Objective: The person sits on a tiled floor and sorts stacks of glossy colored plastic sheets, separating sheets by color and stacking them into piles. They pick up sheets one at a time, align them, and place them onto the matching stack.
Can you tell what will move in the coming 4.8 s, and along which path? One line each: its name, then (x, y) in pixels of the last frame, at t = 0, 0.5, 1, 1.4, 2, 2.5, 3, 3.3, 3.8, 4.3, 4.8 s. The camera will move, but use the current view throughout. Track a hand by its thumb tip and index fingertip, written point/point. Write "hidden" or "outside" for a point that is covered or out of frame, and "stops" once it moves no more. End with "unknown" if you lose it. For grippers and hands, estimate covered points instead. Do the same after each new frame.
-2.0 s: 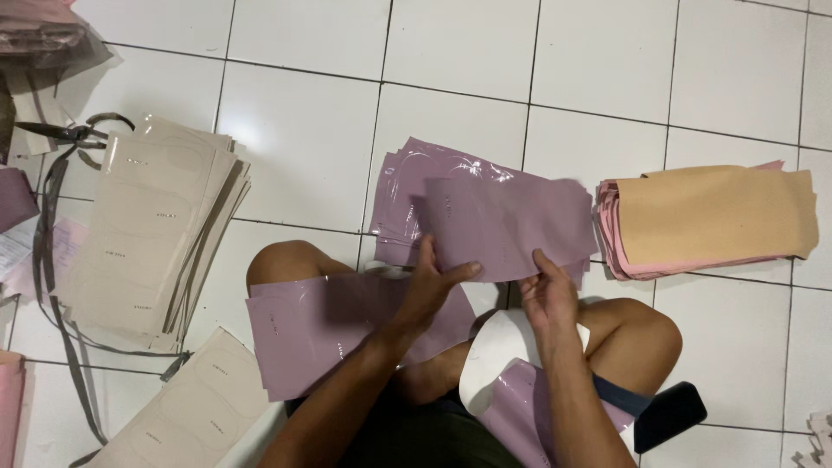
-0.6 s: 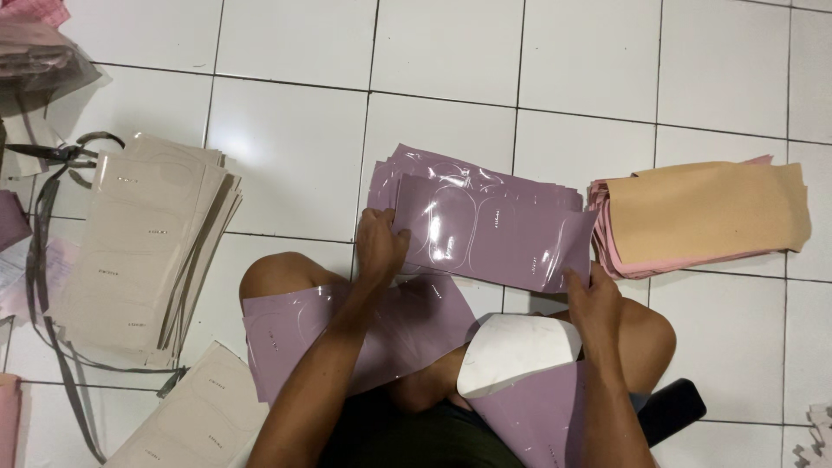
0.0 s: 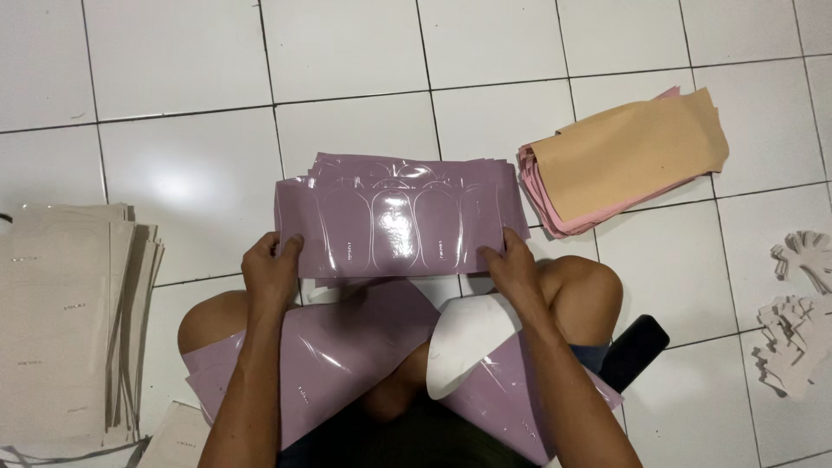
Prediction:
glossy purple sheet: (393, 229) (394, 209) (393, 50) (380, 75) stops
glossy purple sheet: hidden hidden (415, 211) (417, 212) (417, 215) (427, 219) (428, 221) (422, 219) (430, 222) (438, 213) (418, 122)
left hand: (298, 241)/(294, 243) (296, 214)/(298, 217) (273, 64)/(261, 61) (334, 219)/(310, 209) (324, 207)/(319, 200) (333, 223)/(306, 210) (346, 211)/(335, 206) (339, 202)/(319, 206) (352, 208)/(324, 217) (348, 189)/(327, 185) (288, 87)/(289, 95)
right hand: (481, 248)/(488, 235) (506, 211)/(504, 214) (549, 55)/(551, 52) (491, 210)/(504, 200) (495, 214)/(515, 210) (506, 205)/(528, 179) (520, 201)/(526, 197) (512, 200)/(516, 198) (521, 199)/(527, 197) (527, 192)/(530, 194) (538, 117)/(533, 114)

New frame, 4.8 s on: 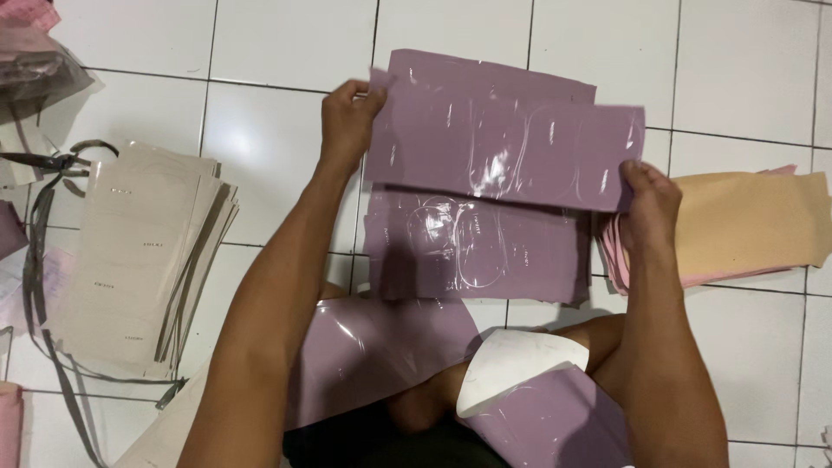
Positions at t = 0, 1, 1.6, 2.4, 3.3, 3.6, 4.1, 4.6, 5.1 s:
glossy purple sheet: (504, 146) (486, 127) (486, 127) hidden hidden hidden hidden hidden hidden
glossy purple sheet: (478, 247) (470, 246) (481, 216) (496, 107) stops
glossy purple sheet: hidden hidden (466, 266) (466, 266) (466, 266) (465, 255) (463, 248) (471, 263) (477, 247)
left hand: (388, 86)/(385, 92) (391, 208)/(389, 202) (368, 193)/(373, 191) (404, 79)/(388, 73) (412, 103)/(386, 83) (407, 197)/(402, 181) (392, 225)/(376, 231) (397, 234)/(388, 231) (402, 233)/(385, 220)
right hand: (629, 166)/(622, 161) (548, 227)/(564, 216) (595, 216)/(591, 231) (590, 119)/(591, 130) (579, 121)/(610, 109) (526, 215)/(533, 195) (505, 245)/(513, 212) (522, 240)/(524, 234) (528, 230)/(530, 229)

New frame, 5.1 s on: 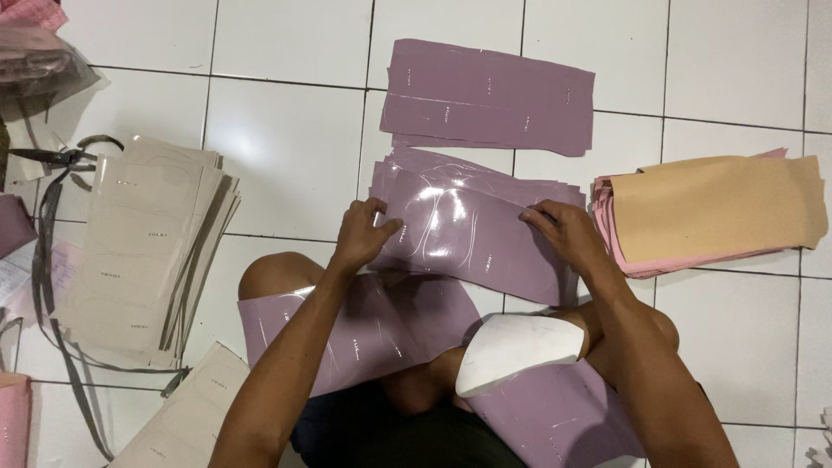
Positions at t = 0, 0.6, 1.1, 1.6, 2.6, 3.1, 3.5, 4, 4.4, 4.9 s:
glossy purple sheet: (474, 237) (498, 142) (488, 97) stops
glossy purple sheet: (472, 204) (472, 204) (478, 201) (481, 203) (506, 225) (490, 251) (477, 214) (475, 237) (478, 168) (490, 117)
left hand: (401, 222)/(383, 211) (394, 123)/(395, 137) (401, 206)/(378, 176) (407, 180)/(423, 169) (393, 223)/(396, 203) (522, 186)/(526, 175) (378, 127)/(388, 128) (391, 205)/(389, 199) (365, 139)/(373, 138) (367, 101)/(380, 101)
right hand: (524, 216)/(526, 216) (612, 124)/(612, 114) (519, 156)/(521, 138) (492, 173)/(492, 178) (593, 230)/(595, 227) (517, 240)/(517, 208) (586, 232)/(589, 228) (560, 244)/(564, 230) (591, 196)/(587, 183) (607, 145)/(600, 142)

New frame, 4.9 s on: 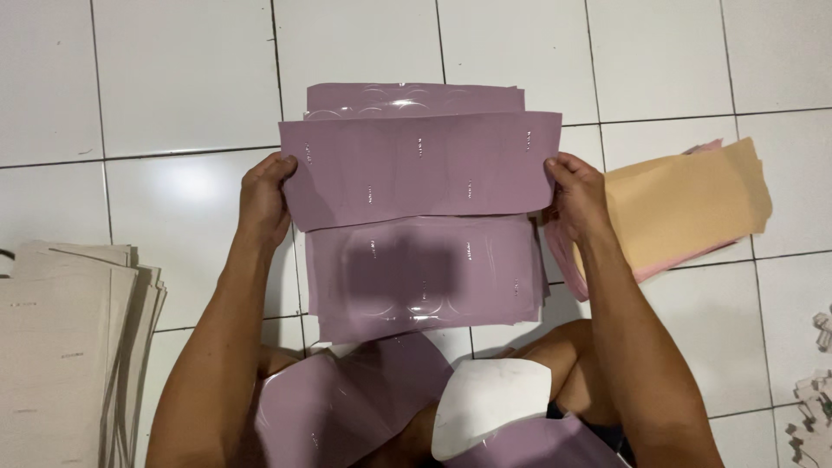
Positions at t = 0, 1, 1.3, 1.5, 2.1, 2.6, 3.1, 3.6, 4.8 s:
glossy purple sheet: (420, 166) (419, 135) stops
glossy purple sheet: (345, 403) (345, 403) (345, 403) (345, 403) (345, 403) (345, 403) (320, 406) (336, 420) (399, 286)
left hand: (289, 159)/(305, 156) (323, 129)/(306, 122) (317, 213)/(310, 204) (331, 275)/(310, 257) (316, 266)/(316, 257) (322, 275)/(300, 253) (219, 401)/(207, 383) (260, 423)/(264, 408) (315, 258)/(307, 247)
right hand: (550, 161)/(543, 158) (525, 141)/(538, 127) (501, 200)/(504, 189) (506, 239)/(515, 221) (524, 278)/(534, 262) (504, 311)/(512, 286) (379, 375)/(363, 343) (323, 422)/(288, 384) (501, 280)/(514, 258)

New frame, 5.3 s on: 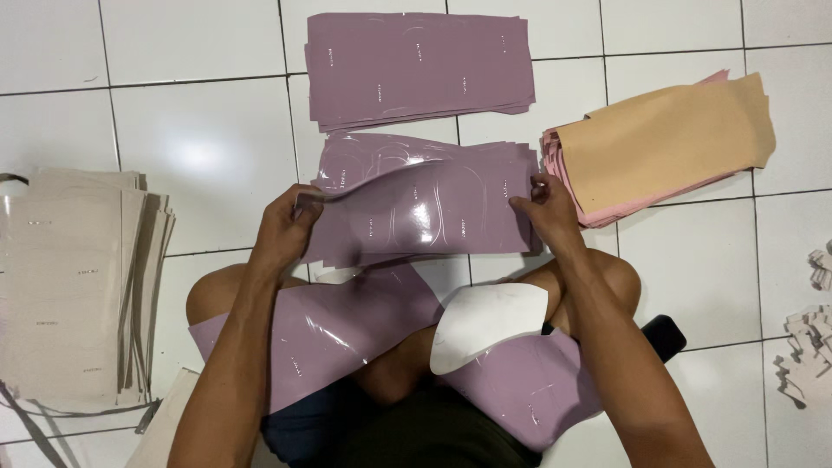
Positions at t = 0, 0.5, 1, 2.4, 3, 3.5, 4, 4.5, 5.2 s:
glossy purple sheet: (426, 189) (426, 189) (426, 189) (418, 199) (412, 208) (430, 210) (445, 241) (562, 132) (451, 187)
glossy purple sheet: (419, 208) (412, 209) (450, 65) (423, 69) stops
left hand: (320, 205)/(326, 200) (301, 197)/(300, 188) (310, 55)/(311, 57) (333, 218)/(327, 205) (312, 211)/(302, 201) (325, 206)/(327, 200) (395, 237)/(407, 224) (427, 243)/(425, 232) (341, 178)/(344, 181)
right hand: (509, 199)/(531, 175) (527, 183)/(527, 179) (583, 61)/(580, 60) (369, 213)/(362, 203) (401, 201)/(397, 203) (591, 213)/(587, 206) (465, 238)/(468, 173) (692, 93)/(686, 88) (562, 184)/(561, 174)

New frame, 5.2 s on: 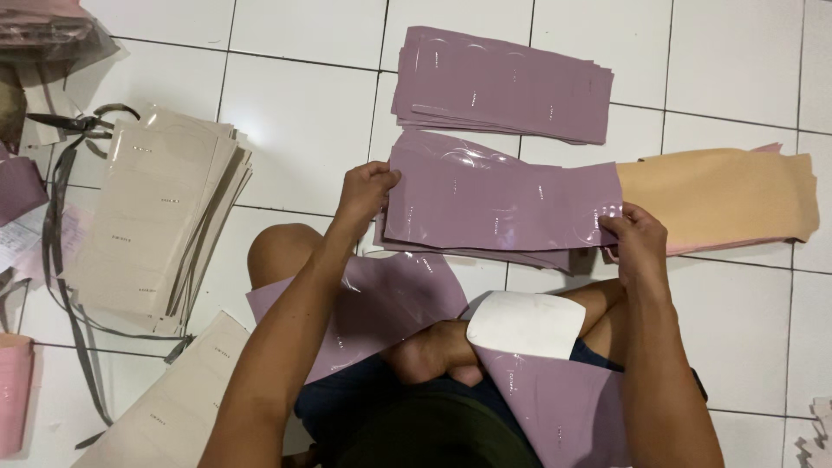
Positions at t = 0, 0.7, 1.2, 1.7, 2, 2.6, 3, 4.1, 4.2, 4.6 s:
glossy purple sheet: (502, 198) (482, 200) (482, 200) (482, 200) (482, 200) (482, 200) hidden hidden hidden hidden
glossy purple sheet: (364, 309) (361, 302) (334, 301) (311, 323) (327, 329) (473, 216) (474, 219) (465, 231) (474, 232) (491, 185)
left hand: (403, 170)/(404, 174) (286, 324)/(275, 309) (242, 312)/(241, 296) (232, 324)/(224, 294) (260, 329)/(258, 300) (353, 205)/(352, 191) (385, 201)/(378, 192) (388, 196)/(385, 173) (385, 207)/(386, 183) (385, 154)/(382, 153)
right hand: (605, 218)/(605, 209) (437, 297)/(445, 268) (420, 307)/(433, 306) (406, 312)/(422, 303) (409, 314)/(405, 297) (590, 245)/(593, 236) (510, 245)/(528, 206) (543, 221)/(541, 194) (559, 223)/(562, 205) (607, 180)/(602, 179)

